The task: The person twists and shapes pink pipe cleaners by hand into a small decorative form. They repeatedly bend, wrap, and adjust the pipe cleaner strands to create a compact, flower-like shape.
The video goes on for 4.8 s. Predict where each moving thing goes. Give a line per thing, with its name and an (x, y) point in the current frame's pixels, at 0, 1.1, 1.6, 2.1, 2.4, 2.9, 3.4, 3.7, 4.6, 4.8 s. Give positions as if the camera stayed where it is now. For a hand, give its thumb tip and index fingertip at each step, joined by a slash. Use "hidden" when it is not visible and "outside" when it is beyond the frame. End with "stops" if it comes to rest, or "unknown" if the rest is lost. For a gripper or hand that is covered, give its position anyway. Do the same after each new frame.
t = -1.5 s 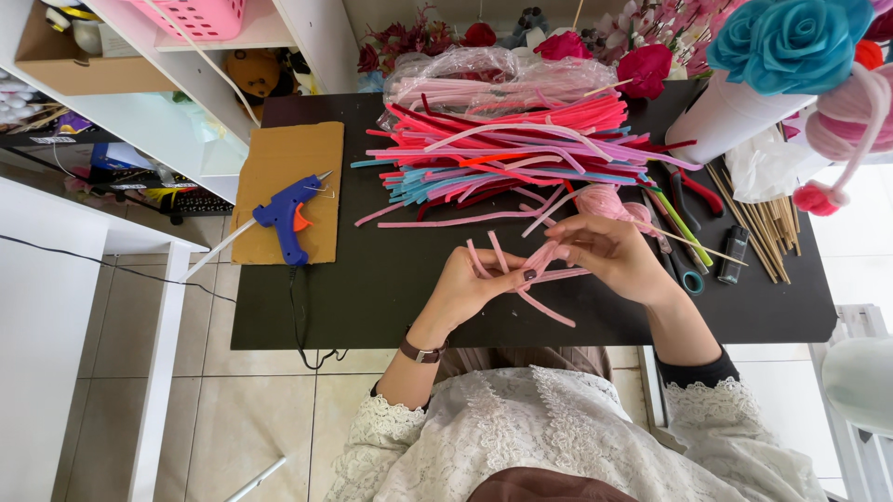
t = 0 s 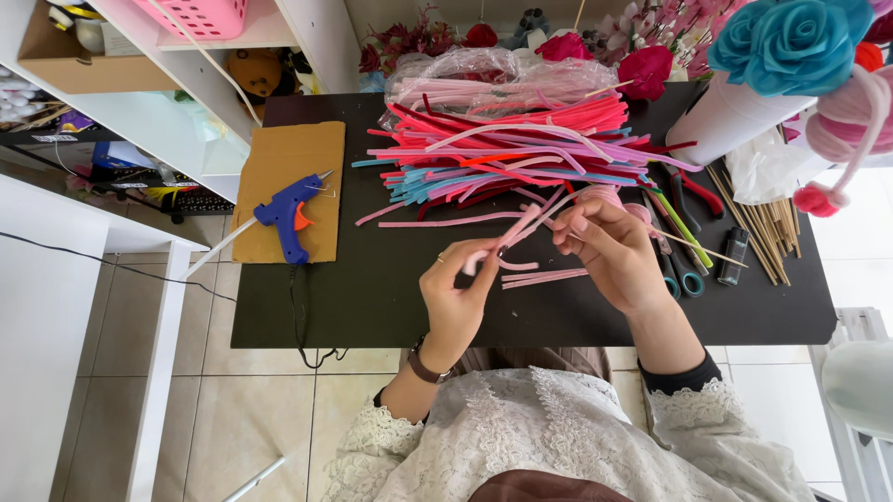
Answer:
pink pipe cleaner petal: (519, 227) (526, 231) (534, 236) (539, 243) (537, 240) (538, 242) (540, 249) (552, 266) (544, 270) (543, 269)
left hand: (495, 252)/(499, 244) (526, 254)/(531, 245) (533, 256)/(542, 254) (531, 261)/(540, 262) (530, 259)/(538, 260) (532, 260)/(539, 258) (535, 269)/(542, 268) (541, 285)/(547, 283) (534, 293)/(539, 282) (528, 289)/(534, 275)
right hand: (575, 221)/(565, 222) (552, 245)/(549, 234) (547, 250)/(542, 247) (540, 253)/(539, 250) (544, 251)/(548, 245) (544, 259)/(546, 255) (558, 246)/(557, 221) (568, 255)/(562, 252) stops

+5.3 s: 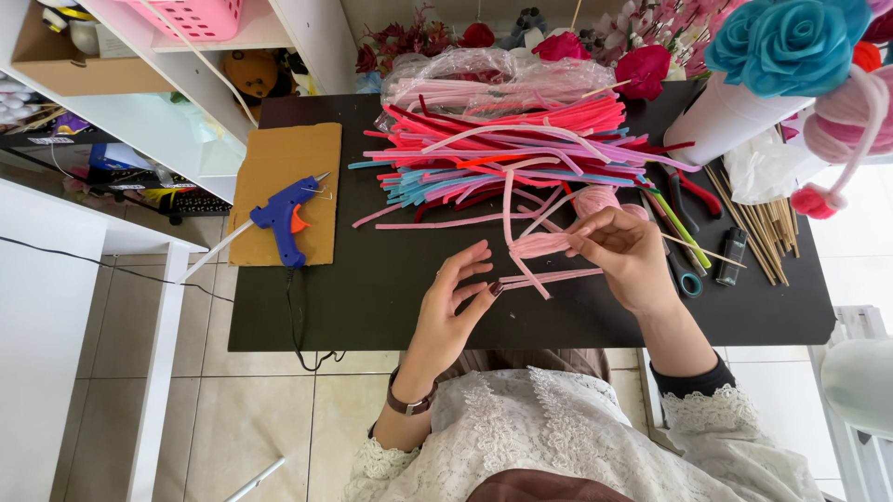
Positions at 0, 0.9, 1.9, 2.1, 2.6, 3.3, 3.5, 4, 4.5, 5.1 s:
pink pipe cleaner petal: (540, 245) (509, 242) (537, 263) (539, 272) (542, 288) (531, 273) (531, 271) (522, 267) (522, 275) (529, 292)
left hand: (498, 291)/(484, 243) (520, 264)/(518, 260) (520, 280)/(526, 269) (520, 285)/(529, 270) (528, 287)/(536, 269) (515, 266)/(515, 242) (519, 266)/(512, 234) (516, 257)/(515, 243) (520, 258)/(523, 244) (523, 279)/(520, 246)
right hand: (567, 244)/(576, 237) (622, 232)/(610, 238) (551, 246)/(550, 233) (574, 220)/(550, 231) (550, 293)/(545, 286) (586, 256)/(590, 245) (546, 260)/(555, 252) (543, 267)/(533, 259) (532, 278)/(530, 270) (537, 270)/(529, 262)

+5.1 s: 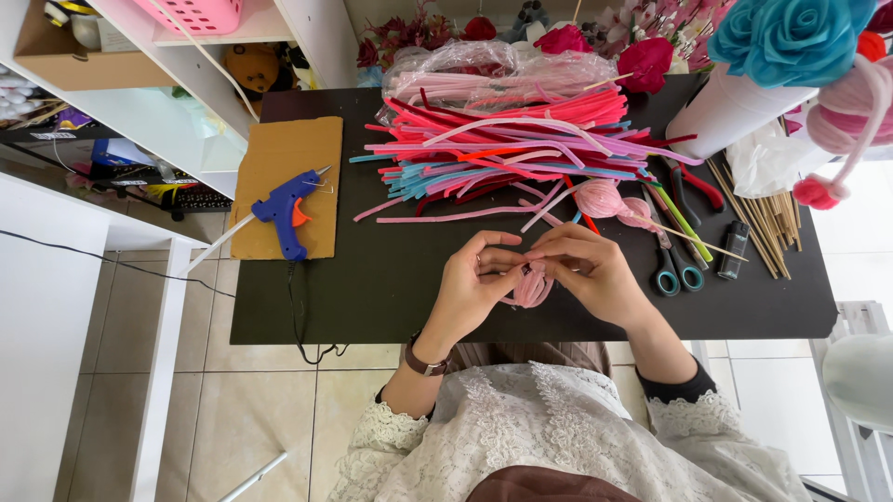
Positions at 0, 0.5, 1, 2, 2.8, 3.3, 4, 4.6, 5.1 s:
pink pipe cleaner petal: (530, 284) (530, 277) (528, 244) (518, 254) (521, 251) (522, 259) (517, 259) (526, 263) (536, 273)
left hand: (524, 272)/(521, 239) (525, 268)/(522, 243) (512, 268)/(499, 243) (499, 259)/(491, 238) (502, 264)/(495, 236) (505, 259)/(504, 246) (500, 262)/(497, 245) (498, 260)/(499, 251) (505, 280)/(508, 272)
right hand: (538, 263)/(530, 255) (539, 249)/(533, 247) (560, 231)/(559, 224) (539, 278)/(538, 259) (552, 270)/(549, 254) (553, 269)/(548, 261) (544, 269)/(542, 259) (561, 275)/(552, 264) (561, 282)/(562, 274)

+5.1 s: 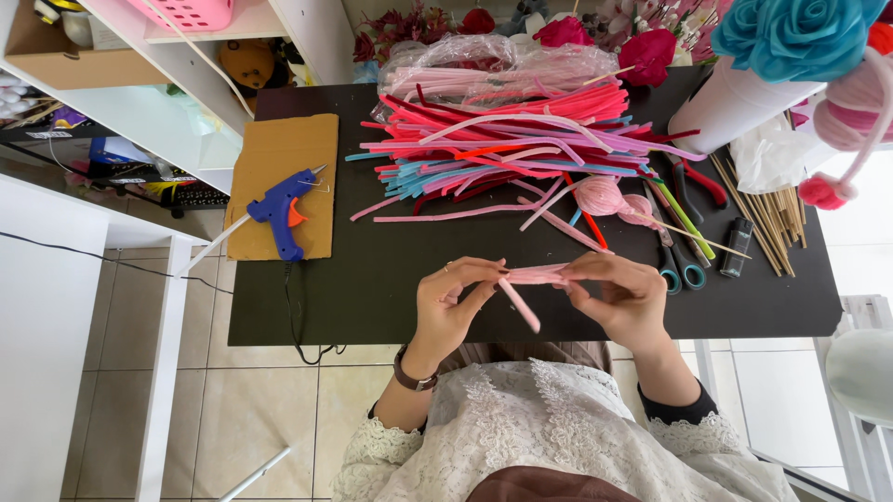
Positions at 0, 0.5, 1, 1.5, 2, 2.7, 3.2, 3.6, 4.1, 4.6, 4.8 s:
pink pipe cleaner petal: (533, 275) (536, 296) (535, 299) (538, 300) (526, 276) (508, 255) (509, 272) (507, 268) (530, 249) (517, 237) (525, 240)
left hand: (502, 282)/(505, 274) (504, 310)/(511, 323) (506, 312)/(513, 319) (509, 303)/(514, 309) (504, 277)/(504, 261) (514, 277)/(518, 255) (508, 274)/(521, 259) (491, 254)/(506, 244) (537, 271)/(534, 256) (525, 262)/(527, 258) (529, 262)/(533, 259)
right hand: (559, 284)/(560, 276) (571, 302)/(566, 281) (566, 294)/(558, 294) (564, 290)/(557, 290) (551, 286)/(543, 275) (533, 273)/(531, 261) (525, 295)/(525, 285) (523, 292)/(525, 280) (529, 273)/(533, 265) (553, 239)/(553, 232) (532, 261)/(537, 253)

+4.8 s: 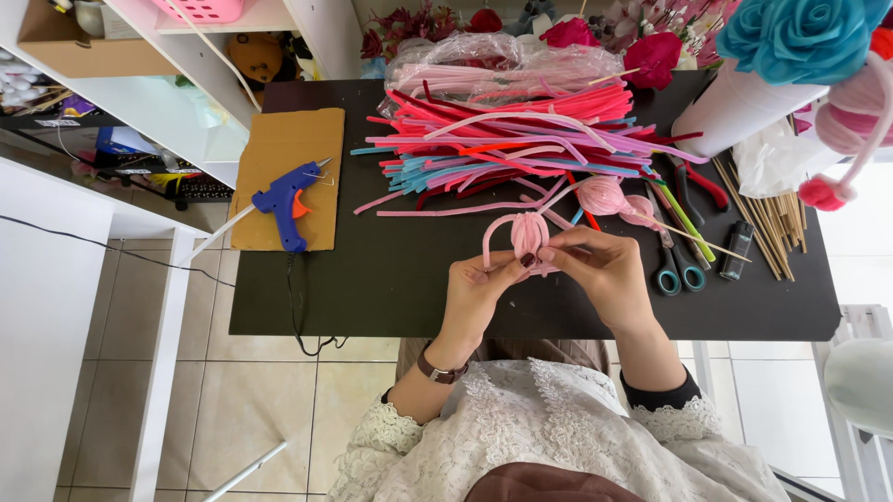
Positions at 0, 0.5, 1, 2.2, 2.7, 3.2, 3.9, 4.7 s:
pink pipe cleaner petal: (529, 234) (524, 230) (531, 230) (528, 258) (536, 261) (536, 263) (534, 266) (523, 264)
left hand: (532, 257)/(536, 253) (534, 251)/(539, 251) (539, 255)/(535, 230) (508, 268)/(510, 240) (512, 269)/(515, 249) (508, 270)/(516, 261) (503, 263)/(512, 255) (495, 260)/(506, 250)
right hand: (535, 255)/(540, 248) (534, 261)/(535, 247) (539, 256)/(546, 247) (558, 275)/(557, 260) (565, 270)/(559, 256) (572, 266)/(568, 255) (565, 279)/(559, 262) (551, 280)/(548, 263)

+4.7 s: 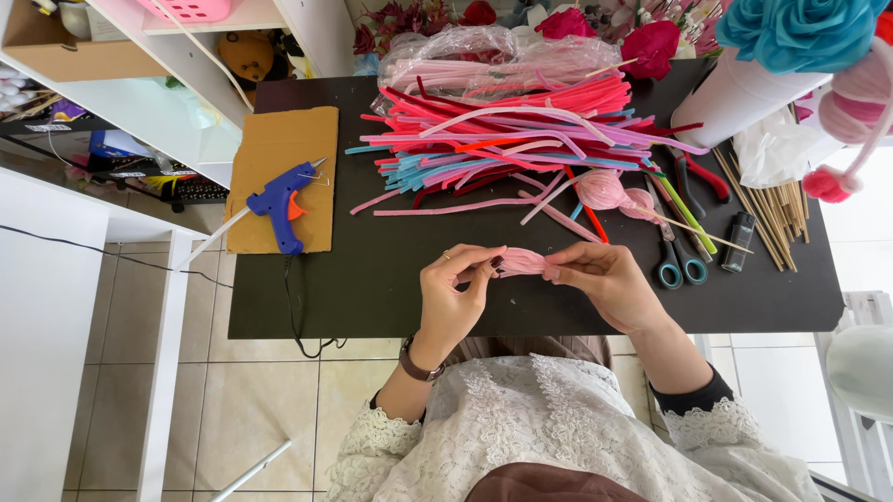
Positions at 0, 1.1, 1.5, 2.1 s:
pink pipe cleaner petal: (520, 261) (518, 261) (527, 267) (522, 231)
left hand: (492, 258)/(503, 248) (495, 253)/(500, 233) (510, 268)/(513, 254) (522, 253)/(528, 243)
right hand: (550, 277)/(546, 260) (546, 268)/(546, 257) (550, 265)/(548, 253) (548, 246)/(547, 238)

